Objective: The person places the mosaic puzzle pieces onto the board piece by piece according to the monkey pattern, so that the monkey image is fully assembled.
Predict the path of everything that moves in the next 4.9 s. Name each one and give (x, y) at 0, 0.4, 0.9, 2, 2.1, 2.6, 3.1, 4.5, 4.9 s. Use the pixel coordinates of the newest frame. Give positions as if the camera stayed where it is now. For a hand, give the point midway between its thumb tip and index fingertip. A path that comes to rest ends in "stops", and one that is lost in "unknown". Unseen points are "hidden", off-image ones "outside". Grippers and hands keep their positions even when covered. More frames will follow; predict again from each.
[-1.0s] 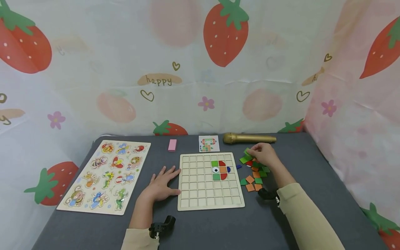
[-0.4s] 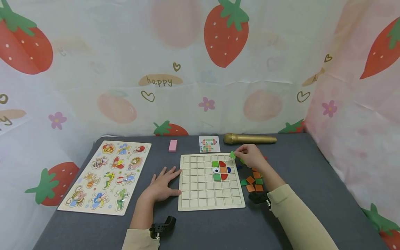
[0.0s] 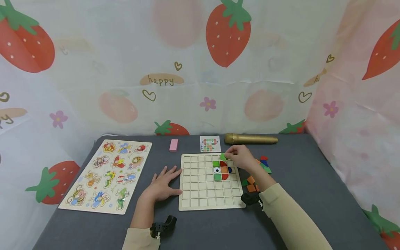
light green square tile: (223, 158) (213, 160) (209, 164) stops
light green square tile: (249, 158) (249, 158) (249, 158) hidden hidden (248, 158) (248, 159) (225, 153) (209, 157)
right hand: (221, 153) (211, 156) (206, 159) (229, 153) (232, 153) (241, 154) (242, 155) (221, 151) (209, 154)

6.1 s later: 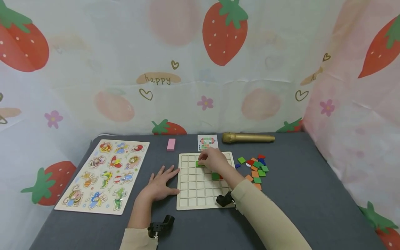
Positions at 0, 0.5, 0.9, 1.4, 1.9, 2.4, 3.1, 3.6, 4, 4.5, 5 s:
red quarter-circle tile: (250, 162) (250, 162) hidden hidden hidden (248, 160) (234, 154) (218, 155) (207, 158) (194, 161) (192, 165)
right hand: (196, 160) (205, 158) (221, 156) (236, 154) (242, 157) (242, 156) (229, 151) (214, 152) (205, 154) (193, 156) (189, 159)

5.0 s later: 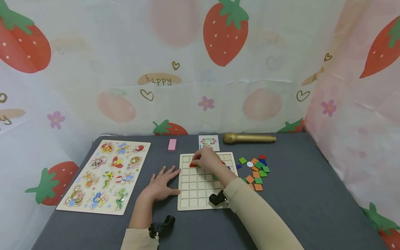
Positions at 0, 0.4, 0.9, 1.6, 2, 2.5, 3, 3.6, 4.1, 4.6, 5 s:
orange square tile: (250, 179) (250, 179) (250, 179) (250, 179) (250, 179) (250, 178) (246, 174) (223, 168) (209, 165) (196, 167) (192, 170)
right hand: (190, 160) (191, 159) (207, 156) (230, 159) (237, 165) (242, 173) (240, 170) (224, 163) (205, 160) (194, 164) (190, 166)

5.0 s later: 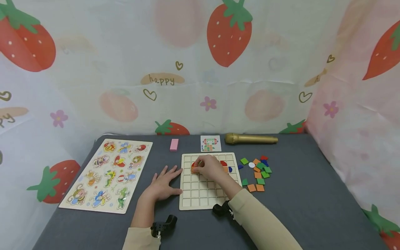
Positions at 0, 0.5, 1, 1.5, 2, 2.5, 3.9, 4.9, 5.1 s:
blue half-circle tile: (241, 167) (241, 167) (241, 167) (241, 167) (241, 167) (240, 169) (207, 170) (190, 171) (188, 172)
right hand: (192, 166) (193, 167) (206, 161) (224, 160) (235, 161) (237, 167) (204, 164) (188, 165) (186, 165)

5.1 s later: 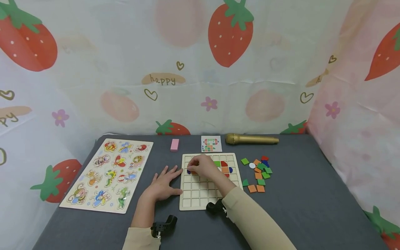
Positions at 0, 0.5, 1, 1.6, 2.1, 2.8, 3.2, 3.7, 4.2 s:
right hand: (186, 165) (187, 167) (197, 165) (214, 163) (224, 161) (240, 160) (240, 159) (239, 159) (244, 161)

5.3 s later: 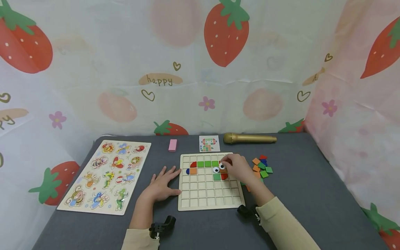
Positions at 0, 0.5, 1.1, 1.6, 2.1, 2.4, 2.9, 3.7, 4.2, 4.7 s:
round white eye piece: (222, 166) (205, 168) (201, 170) stops
light green square tile: (242, 161) (242, 161) (242, 161) (242, 161) (242, 161) (242, 161) (241, 162) (242, 162) (231, 163) (210, 171)
right hand: (218, 160) (203, 164) (198, 166) (203, 163) (221, 156) (230, 155) (235, 157) (237, 159) (225, 159) (208, 167)

